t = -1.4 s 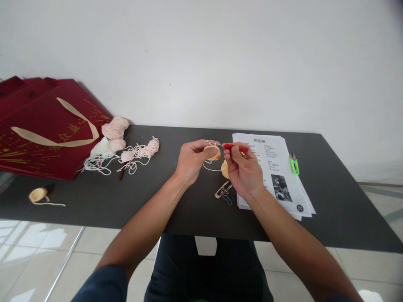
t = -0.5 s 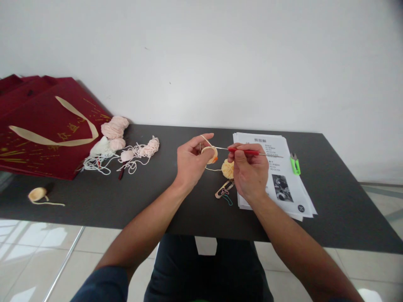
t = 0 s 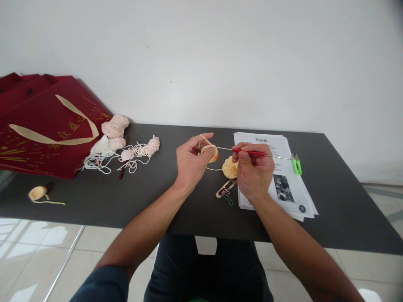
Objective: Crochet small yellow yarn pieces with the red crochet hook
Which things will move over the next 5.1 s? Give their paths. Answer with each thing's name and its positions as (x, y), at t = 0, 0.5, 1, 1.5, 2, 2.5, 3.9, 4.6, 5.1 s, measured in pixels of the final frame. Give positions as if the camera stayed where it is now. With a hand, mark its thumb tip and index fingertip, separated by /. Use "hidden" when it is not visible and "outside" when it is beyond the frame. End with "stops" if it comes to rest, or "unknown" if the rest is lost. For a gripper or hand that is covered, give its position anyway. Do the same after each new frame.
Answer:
red crochet hook: (248, 153) (246, 154) (238, 160) (246, 150) (242, 147) (245, 148) (233, 162) (246, 158) (253, 151)
right hand: (238, 151)/(244, 151) (237, 152)/(241, 152) (230, 157)/(231, 156) (237, 149)/(240, 148) (239, 144)/(240, 145) (240, 147)/(244, 147) (226, 161)/(224, 156) (236, 154)/(238, 156) (242, 150)/(248, 150)

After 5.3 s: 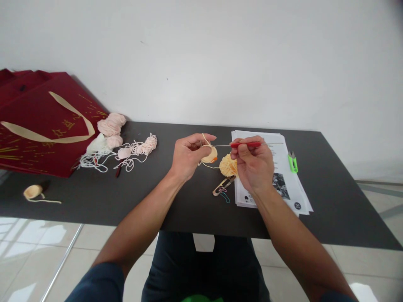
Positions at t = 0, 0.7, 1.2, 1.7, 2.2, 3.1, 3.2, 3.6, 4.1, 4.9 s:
red crochet hook: (246, 144) (236, 144) (234, 151) (235, 146) (245, 145) (236, 145) (233, 145) (231, 146) (233, 147) (245, 150)
left hand: (213, 149)/(214, 139) (213, 147)/(214, 136) (216, 144)/(210, 129) (215, 143)/(211, 129) (214, 148)/(213, 130) (217, 150)/(216, 143) (218, 149)/(217, 142) (219, 150)/(216, 134) (216, 151)/(215, 134) (211, 146)/(208, 130)
right hand: (238, 144)/(243, 145) (231, 142)/(233, 143) (225, 150)/(227, 144) (228, 147)/(229, 144) (237, 144)/(243, 144) (235, 143)/(236, 144) (231, 144)/(233, 143) (229, 144)/(230, 145) (229, 146)/(231, 146) (235, 148)/(241, 148)

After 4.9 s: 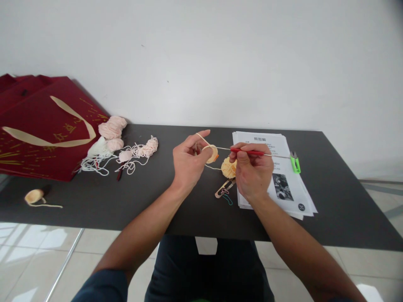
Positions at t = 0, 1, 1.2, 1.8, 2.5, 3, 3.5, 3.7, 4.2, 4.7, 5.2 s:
red crochet hook: (247, 152) (239, 151) (246, 152) (251, 154) (238, 146) (230, 163) (241, 148) (244, 149) (249, 151) (246, 149) (235, 146)
small yellow crochet piece with orange marker: (211, 154) (214, 152) (214, 156) (208, 158) (213, 155) (211, 153) (212, 156) (212, 158) (202, 156) (198, 157) (212, 154)
left hand: (213, 148)/(209, 132) (216, 147)/(213, 131) (217, 152)/(215, 134) (210, 153)/(214, 138) (216, 148)/(215, 138) (216, 144)/(209, 129) (219, 149)/(216, 134) (220, 151)/(217, 135) (210, 152)/(216, 137) (205, 153)/(213, 145) (218, 151)/(217, 138)
right hand: (238, 150)/(244, 150) (231, 152)/(233, 149) (236, 151)/(241, 150) (237, 153)/(245, 152) (234, 144)/(235, 144) (223, 163)/(222, 157) (234, 148)/(239, 146) (238, 148)/(243, 147) (240, 150)/(246, 150) (240, 150)/(245, 148) (234, 145)/(235, 145)

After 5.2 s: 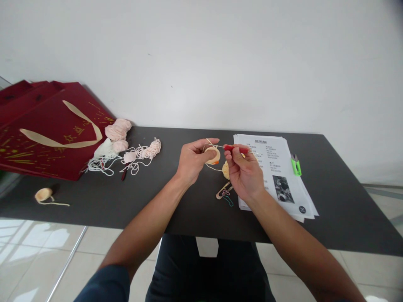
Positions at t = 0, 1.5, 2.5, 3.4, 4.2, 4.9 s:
red crochet hook: (236, 148) (246, 152) (234, 163) (244, 159) (250, 156) (238, 149)
left hand: (219, 153)/(218, 141) (216, 153)/(212, 135) (212, 146)/(205, 134) (215, 151)/(212, 135) (213, 153)/(215, 140) (218, 152)/(216, 141)
right hand: (234, 147)/(235, 147) (238, 150)/(244, 150) (227, 161)/(226, 160) (235, 156)/(236, 157) (239, 154)/(246, 154) (234, 147)/(235, 147)

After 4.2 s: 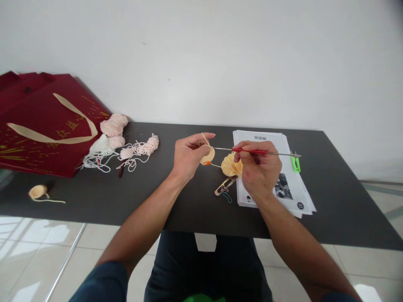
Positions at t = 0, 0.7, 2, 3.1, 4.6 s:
red crochet hook: (251, 152) (237, 145) (241, 146) (244, 146) (237, 147)
small yellow crochet piece with orange marker: (208, 154) (213, 152) (212, 155) (199, 159) (212, 153)
left hand: (212, 149)/(214, 136) (217, 148)/(215, 137) (220, 148)/(217, 134) (206, 154)/(214, 146) (216, 146)/(207, 126)
right hand: (238, 150)/(246, 150) (233, 142)/(235, 143) (234, 146)/(240, 144) (239, 148)/(244, 146) (232, 144)/(237, 144)

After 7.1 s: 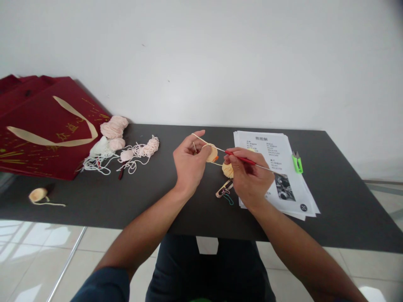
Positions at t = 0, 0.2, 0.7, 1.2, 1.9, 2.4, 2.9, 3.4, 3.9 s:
red crochet hook: (240, 159) (233, 167) (234, 161) (247, 155) (250, 146) (239, 146) (236, 155) (241, 147) (247, 148)
left hand: (211, 146)/(205, 132) (209, 145)/(203, 133) (211, 143)/(207, 127) (216, 150)/(211, 133) (216, 151)/(217, 137) (219, 147)/(214, 132) (217, 144)/(209, 129) (217, 146)/(212, 130) (212, 150)/(213, 131)
right hand: (231, 157)/(234, 154) (225, 166)/(223, 161) (223, 160)/(222, 155) (236, 152)/(240, 153) (241, 145)/(248, 145) (234, 143)/(236, 144) (230, 154)/(230, 147) (235, 146)/(238, 144) (239, 147)/(245, 147)

